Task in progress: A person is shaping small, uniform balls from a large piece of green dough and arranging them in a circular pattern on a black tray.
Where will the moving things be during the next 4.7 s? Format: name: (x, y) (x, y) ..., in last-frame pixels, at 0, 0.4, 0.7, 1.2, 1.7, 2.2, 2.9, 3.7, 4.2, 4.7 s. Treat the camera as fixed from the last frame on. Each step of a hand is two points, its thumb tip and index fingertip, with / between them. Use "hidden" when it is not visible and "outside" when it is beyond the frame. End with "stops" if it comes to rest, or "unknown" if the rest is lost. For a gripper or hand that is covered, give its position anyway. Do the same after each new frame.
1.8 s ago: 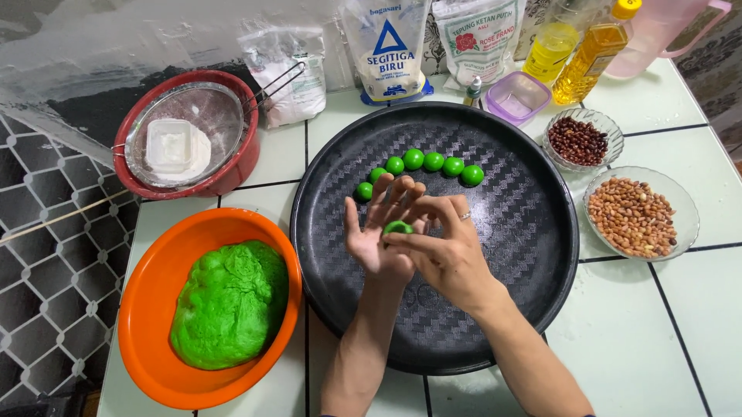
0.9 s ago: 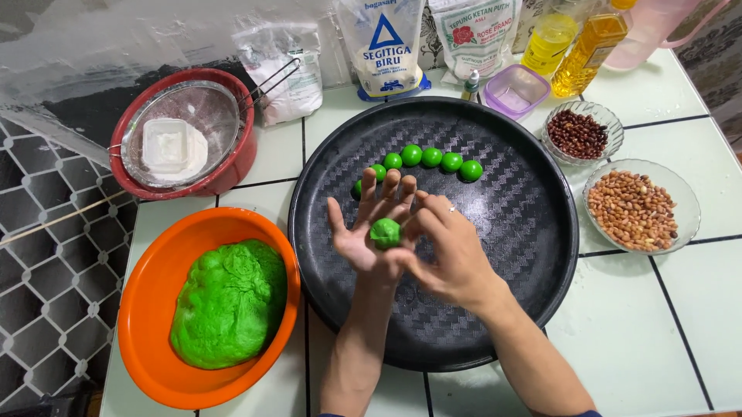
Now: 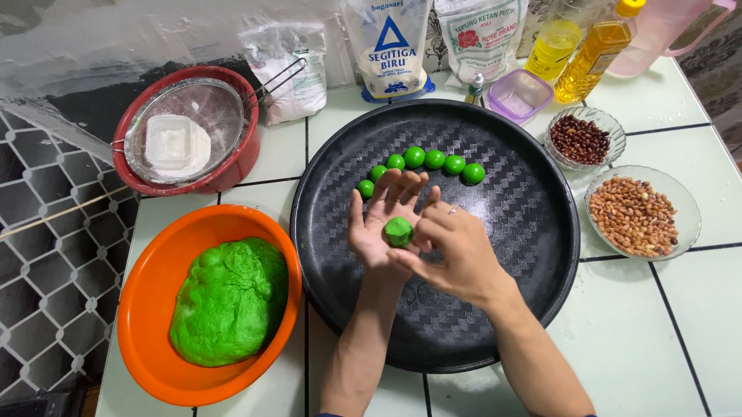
small green dough ball: (398, 231) (395, 230) (393, 232) (387, 233) (385, 234) (391, 230) (390, 226) (397, 229) (419, 254) (450, 289)
left hand: (351, 195)/(393, 173) (342, 199)/(391, 176) (341, 201)/(392, 179) (331, 208)/(374, 178) (329, 206)/(373, 176) (345, 207)/(381, 180) (358, 191)/(386, 178) (359, 186)/(396, 172) (418, 214)/(442, 178) (434, 285)/(452, 225)
right hand: (396, 249)/(413, 244) (392, 252)/(411, 242) (392, 243)/(398, 232) (392, 252)/(397, 212) (402, 235)/(395, 225) (403, 230)/(400, 207) (418, 229)/(402, 204) (390, 245)/(389, 207) (435, 254)/(441, 167) (475, 298)/(490, 194)

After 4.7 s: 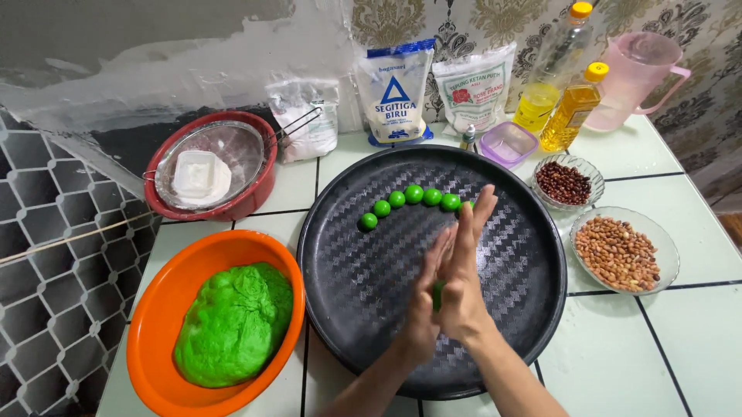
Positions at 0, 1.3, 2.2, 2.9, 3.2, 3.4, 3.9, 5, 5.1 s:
small green dough ball: (437, 294) (437, 285) (428, 289) (391, 283) (410, 271) (399, 291) (410, 274) (405, 285) (405, 286)
left hand: (425, 296)/(441, 244) (391, 291)/(428, 239) (355, 270)/(407, 202) (351, 259)/(393, 208) (339, 258)/(396, 196) (350, 235)/(400, 185) (364, 232)/(406, 192) (353, 251)/(398, 198) (341, 245)/(391, 190)
right hand: (454, 291)/(466, 209) (424, 297)/(464, 215) (426, 321)/(447, 228) (360, 294)/(398, 224) (401, 279)/(443, 200) (385, 316)/(408, 247) (412, 278)/(426, 213) (386, 296)/(410, 214) (381, 312)/(397, 227)

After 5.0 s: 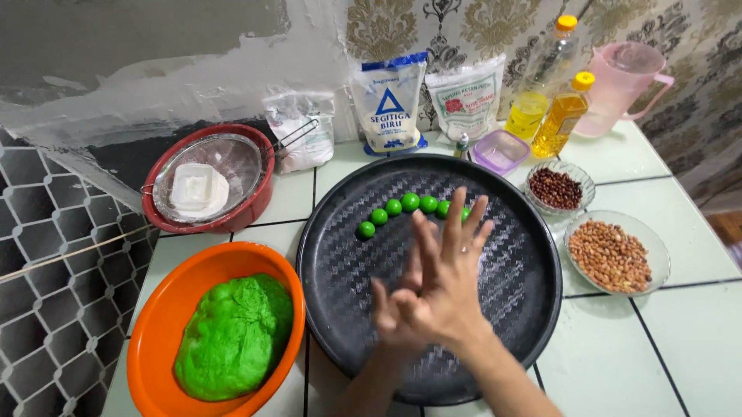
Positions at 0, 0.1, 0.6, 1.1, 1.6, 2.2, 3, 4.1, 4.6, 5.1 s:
small green dough ball: (408, 292) (407, 293) (413, 286) (419, 279) (416, 274) (412, 268) hidden (381, 283) (393, 278) (404, 272)
left hand: (355, 259)/(398, 207) (344, 254)/(390, 199) (339, 249)/(379, 191) (348, 263)/(408, 213) (337, 256)/(387, 199) (345, 265)/(396, 213) (356, 268)/(407, 228) (325, 256)/(370, 199) (354, 267)/(407, 223) (340, 259)/(398, 206)
right hand: (390, 303)/(412, 223) (385, 319)/(399, 236) (366, 343)/(374, 255) (380, 295)/(424, 214) (356, 354)/(364, 262) (394, 259)/(417, 196) (353, 305)/(385, 220) (349, 341)/(345, 262) (397, 320)/(405, 238) (386, 291)/(423, 211)

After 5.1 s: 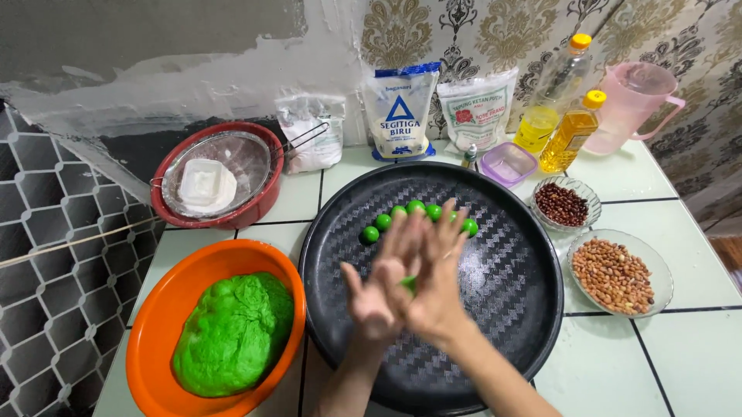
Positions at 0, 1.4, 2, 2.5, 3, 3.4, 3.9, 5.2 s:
small green dough ball: (409, 283) (414, 286) (414, 290) (414, 294) (395, 298) (391, 306) (421, 303) (410, 288)
left hand: (346, 267)/(405, 216) (363, 266)/(418, 239) (344, 252)/(404, 213) (366, 286)/(413, 257) (338, 256)/(394, 211) (336, 266)/(393, 214) (376, 268)/(425, 227) (364, 254)/(412, 226)
right hand: (391, 300)/(431, 223) (378, 294)/(411, 224) (356, 342)/(362, 270) (377, 300)/(408, 232) (353, 344)/(361, 281) (353, 356)/(376, 274) (409, 287)/(451, 253) (382, 296)/(412, 233)

